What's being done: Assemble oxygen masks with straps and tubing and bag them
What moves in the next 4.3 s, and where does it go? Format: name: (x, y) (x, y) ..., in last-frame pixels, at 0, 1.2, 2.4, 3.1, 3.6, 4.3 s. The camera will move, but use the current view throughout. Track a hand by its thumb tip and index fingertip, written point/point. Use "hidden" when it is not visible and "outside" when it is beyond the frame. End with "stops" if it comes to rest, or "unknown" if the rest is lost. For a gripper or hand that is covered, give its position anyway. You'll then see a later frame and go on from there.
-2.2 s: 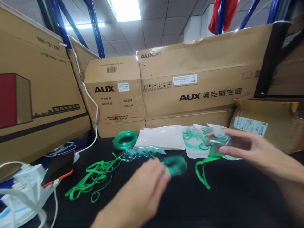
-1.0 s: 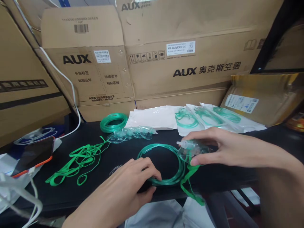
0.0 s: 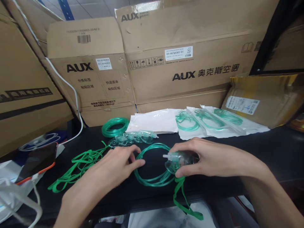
clear oxygen mask with green strap: (180, 162) (174, 163) hidden (177, 154) (175, 149) (175, 150)
left hand: (141, 159)/(140, 153) (140, 157)/(144, 162) (161, 162)/(163, 164) (161, 154)/(161, 161) (159, 150)/(162, 149) (159, 150)/(160, 147)
right hand: (175, 179)/(169, 157) (169, 177)/(165, 158) unknown

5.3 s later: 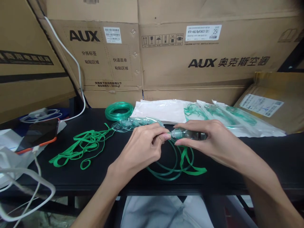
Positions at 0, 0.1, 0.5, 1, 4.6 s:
coiled green oxygen tubing: (166, 158) (167, 158) (169, 158) (170, 158) (243, 169)
left hand: (167, 135)/(170, 141) (170, 138)/(171, 145) (170, 143)/(171, 153) (165, 141)/(169, 150) (204, 177)/(204, 164)
right hand: (176, 143)/(172, 127) (178, 145)/(173, 128) (178, 145)/(170, 132) (175, 145)/(174, 139) unknown

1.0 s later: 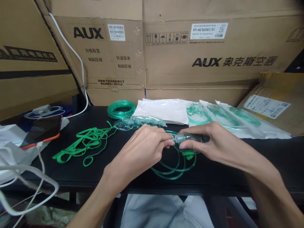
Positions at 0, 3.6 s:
coiled green oxygen tubing: (172, 157) (248, 170)
left hand: (168, 140)/(171, 149) (207, 178)/(207, 164)

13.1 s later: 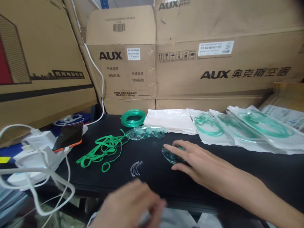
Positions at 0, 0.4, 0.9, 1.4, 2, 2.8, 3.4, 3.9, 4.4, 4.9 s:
clear oxygen mask without strap: (173, 154) (177, 157) (182, 155) (184, 152) (191, 151) (195, 143) (194, 143) (192, 142) (194, 140) (197, 137)
thin metal nose clip: hidden hidden (165, 154) (173, 151) (180, 147) (184, 136) (182, 139) (181, 139) (182, 139) (184, 134)
left hand: (156, 206)/(162, 210) (143, 159)/(140, 164) (166, 143)/(166, 149) (170, 147)/(171, 155) (182, 152)/(184, 144) (182, 141)/(187, 131) (181, 144)/(185, 134) (181, 143)/(181, 136) (182, 143)/(184, 133) (182, 135)/(189, 131)
right hand: (175, 167)/(165, 146) (179, 169)/(171, 149) (192, 158)/(179, 143) (187, 155)/(183, 144) (190, 150)/(185, 145) (193, 138)/(186, 138) (192, 138)/(183, 133) (193, 133)/(180, 132) (188, 142)/(185, 135) (191, 144)/(188, 130)

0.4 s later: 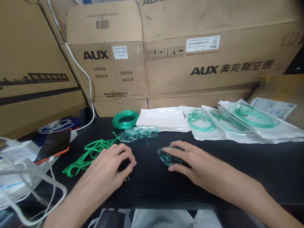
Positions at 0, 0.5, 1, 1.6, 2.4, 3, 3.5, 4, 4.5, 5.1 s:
clear oxygen mask without strap: (169, 156) (175, 154) (177, 151) (183, 150) (184, 142) (183, 142) (182, 141) (183, 139) (185, 136) (181, 130)
thin metal nose clip: hidden (158, 154) (165, 151) (172, 147) (174, 136) (172, 139) (171, 139) (171, 138) (173, 134) (173, 123)
left hand: (135, 162)/(132, 168) (158, 144)/(159, 149) (163, 148)/(164, 156) (174, 152)/(176, 143) (172, 141)/(177, 131) (171, 144)/(174, 134) (171, 143)/(171, 135) (171, 143)/(174, 133) (171, 136)/(177, 130) (173, 125)/(176, 132)
right hand: (172, 169)/(164, 149) (184, 156)/(171, 142) (180, 154)/(175, 143) (181, 149)/(177, 144) (181, 137)/(176, 137) (181, 137)/(172, 133) (181, 132)/(169, 132) (177, 142)/(174, 134) (179, 144)/(176, 130) (180, 138)/(179, 125)

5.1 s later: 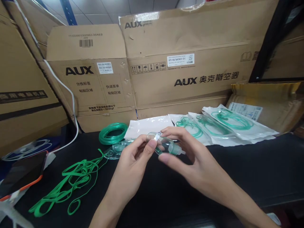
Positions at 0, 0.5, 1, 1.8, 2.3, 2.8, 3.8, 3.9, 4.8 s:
clear oxygen mask without strap: (165, 144) (163, 146) (167, 151) (168, 158) (167, 153) (164, 159) (164, 160) (165, 160) (166, 178)
thin metal nose clip: (157, 137) (159, 141) (164, 144) (167, 150) (166, 148) (162, 155) (163, 155) (163, 156) (158, 175)
left hand: (157, 140)/(161, 146) (157, 142)/(161, 146) (162, 146)/(166, 140) (164, 152)/(164, 155) (154, 142)/(161, 153) (153, 149)/(160, 159) (161, 157)/(161, 158) (162, 158)/(161, 160) (106, 156)/(112, 154)
right hand: (164, 153)/(162, 140) (166, 149)/(165, 132) (166, 147)/(168, 145) (168, 156)/(173, 157) (177, 140)/(177, 147) (173, 146)/(166, 155) (170, 151)/(164, 157) (167, 155)/(164, 158) (165, 187)/(157, 169)

